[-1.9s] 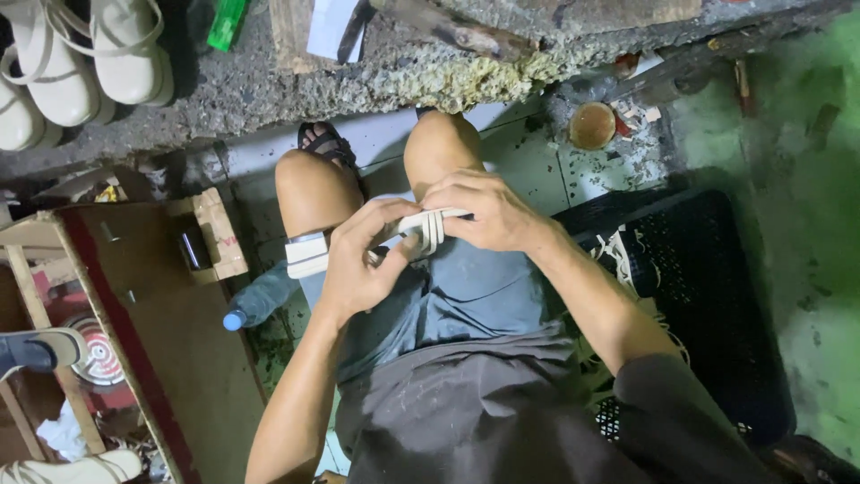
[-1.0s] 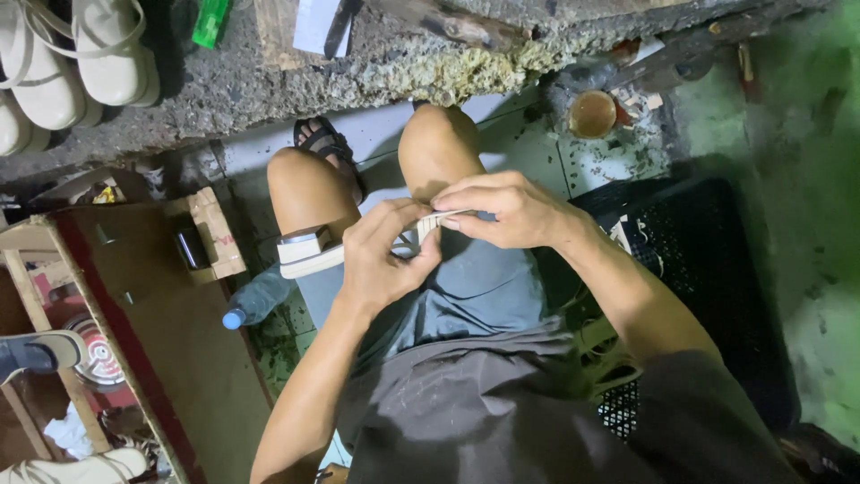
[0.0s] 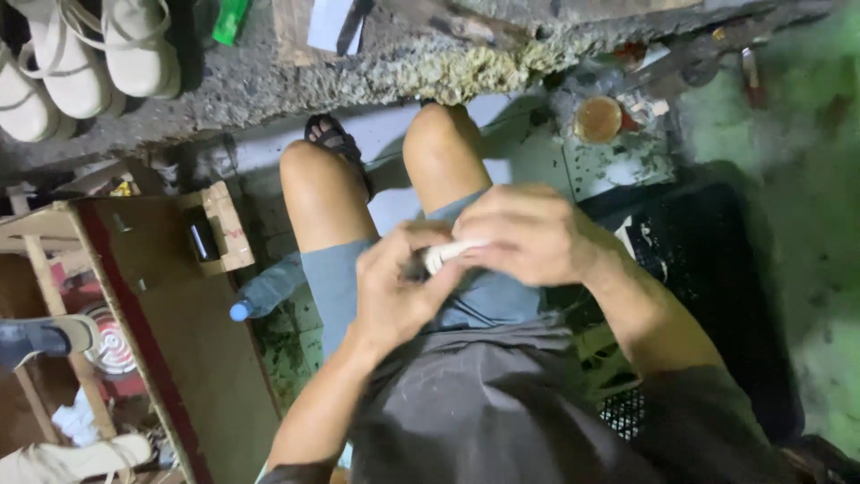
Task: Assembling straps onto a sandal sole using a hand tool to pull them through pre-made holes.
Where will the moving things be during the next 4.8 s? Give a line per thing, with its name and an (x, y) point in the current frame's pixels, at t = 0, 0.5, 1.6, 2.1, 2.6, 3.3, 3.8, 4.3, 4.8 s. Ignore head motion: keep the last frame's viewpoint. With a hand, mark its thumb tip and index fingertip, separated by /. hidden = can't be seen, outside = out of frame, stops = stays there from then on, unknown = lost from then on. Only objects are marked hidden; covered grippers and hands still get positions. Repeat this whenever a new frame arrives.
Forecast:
cream strappy block-heel sandal: (437, 258) (426, 312) (378, 293) (389, 262) (393, 255) (371, 271) (369, 287) (386, 316) (402, 292)
left hand: (463, 255)/(448, 246) (428, 300)/(414, 290) (360, 280)/(340, 256) (342, 216)/(337, 195) (342, 201)/(346, 190) (308, 223)/(324, 220) (376, 287)/(321, 234) (409, 304)/(355, 235) (411, 280)/(350, 213)
right hand: (457, 252)/(451, 236) (412, 304)/(413, 301) (339, 299)/(334, 267) (341, 210)/(339, 202) (349, 201)/(346, 189) (335, 226)/(337, 219) (347, 294)/(343, 268) (370, 307)/(370, 301) (393, 261)/(388, 266)

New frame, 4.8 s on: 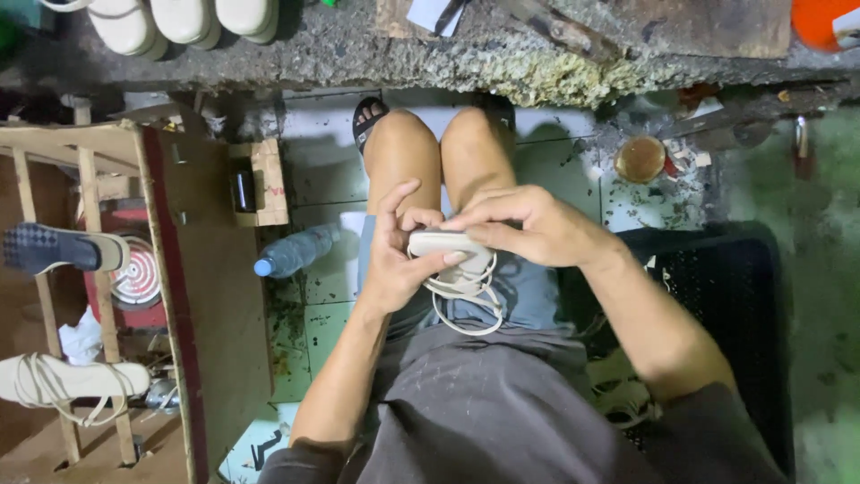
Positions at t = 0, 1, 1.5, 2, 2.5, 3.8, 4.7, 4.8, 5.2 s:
cream strappy block-heel sandal: (454, 263) (401, 228) (419, 236) (416, 240) (402, 246) (408, 239) (428, 237) (421, 237) (436, 232)
left hand: (457, 258)/(411, 181) (379, 239)/(356, 223) (389, 243)/(393, 216) (388, 250)/(390, 227) (388, 252)/(388, 234) (390, 255)/(390, 228) (418, 245)/(404, 222) (415, 243)/(405, 227) (428, 241)/(421, 218)
right hand: (464, 225)/(455, 231) (370, 238)/(363, 207) (408, 246)/(395, 213) (405, 243)/(395, 221) (402, 242)/(390, 232) (409, 251)/(415, 217) (419, 240)/(416, 214) (416, 235)/(416, 220) (444, 233)/(435, 209)

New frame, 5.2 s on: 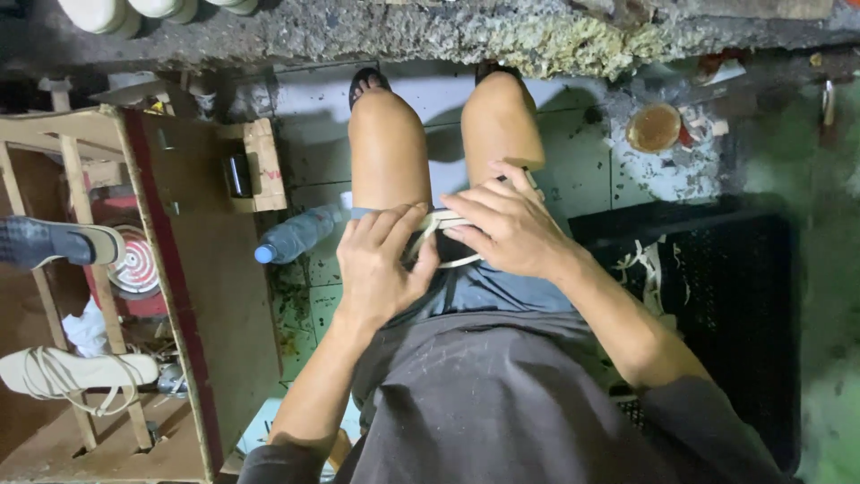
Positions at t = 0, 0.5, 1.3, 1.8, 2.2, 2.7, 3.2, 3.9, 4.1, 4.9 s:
cream strappy block-heel sandal: (441, 223) (444, 220) (470, 216) (471, 216) (472, 218) (490, 223) (483, 220) (479, 228) (479, 227) (485, 223)
left hand: (433, 234)/(424, 210) (439, 230)/(429, 210) (464, 228)/(461, 202) (479, 222)/(462, 203) (479, 222)/(462, 207) (484, 229)/(485, 218) (472, 223)/(480, 220) (499, 238)/(481, 217) stops
right hand: (449, 224)/(439, 198) (452, 218)/(446, 201) (467, 219)/(479, 198) (489, 223)/(482, 203) (493, 223)/(485, 204) (508, 233)/(491, 214) (494, 228)/(485, 214) (503, 229)/(486, 215) (505, 227)/(493, 215) (520, 192)/(503, 188)

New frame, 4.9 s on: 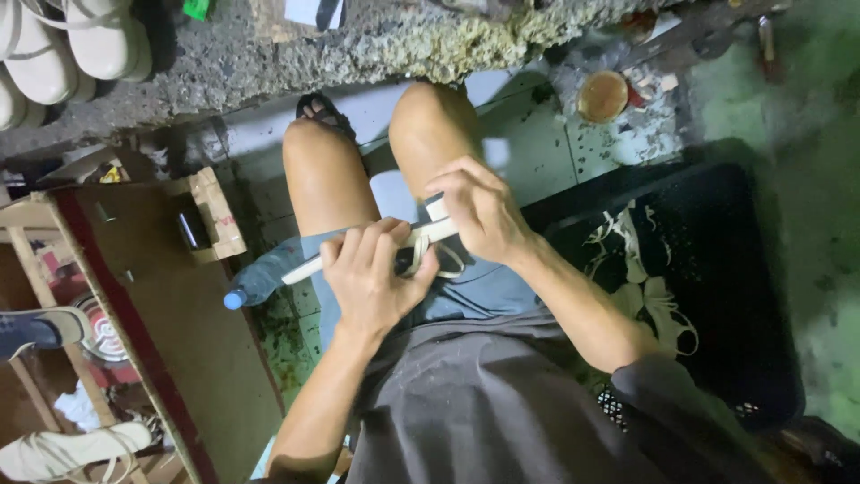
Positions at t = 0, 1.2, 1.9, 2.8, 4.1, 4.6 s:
cream strappy block-heel sandal: (414, 238) (416, 213) (311, 295) (286, 267) (354, 248) (355, 270)
left hand: (431, 246)/(408, 233) (433, 222)/(398, 177) (331, 289)/(283, 246) (301, 302)/(218, 254) (267, 219)/(294, 243) (225, 251)/(247, 210)
right hand: (441, 201)/(427, 200) (501, 179)/(432, 152) (288, 342)/(264, 315) (241, 352)/(212, 325) (375, 195)/(401, 203) (368, 246)/(381, 271)

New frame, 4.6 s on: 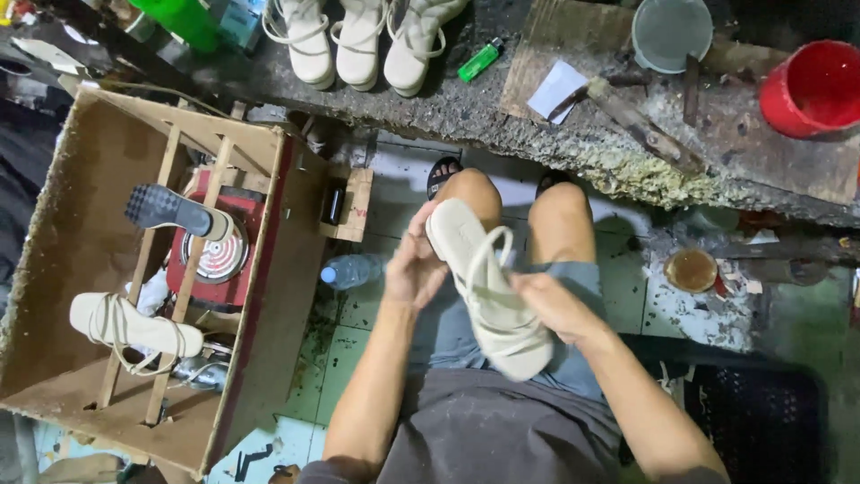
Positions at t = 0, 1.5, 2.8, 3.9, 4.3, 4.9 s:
cream strappy block-heel sandal: (489, 289) (522, 303) (582, 218) (531, 292) (523, 267) (526, 263)
cobbler's hammer with wooden handle: (632, 118) (582, 333) (653, 302) (625, 374) (591, 351) (596, 292)
left hand: (411, 227)/(439, 208) (533, 219)/(544, 226) (561, 139)/(604, 161) (533, 259)/(535, 272) (508, 278)/(506, 246) (507, 290)/(510, 257)
right hand: (506, 277)/(502, 302) (553, 287)/(557, 284) (606, 254)/(619, 239) (568, 336)/(577, 327) (543, 338)/(546, 332) (555, 266)/(560, 265)

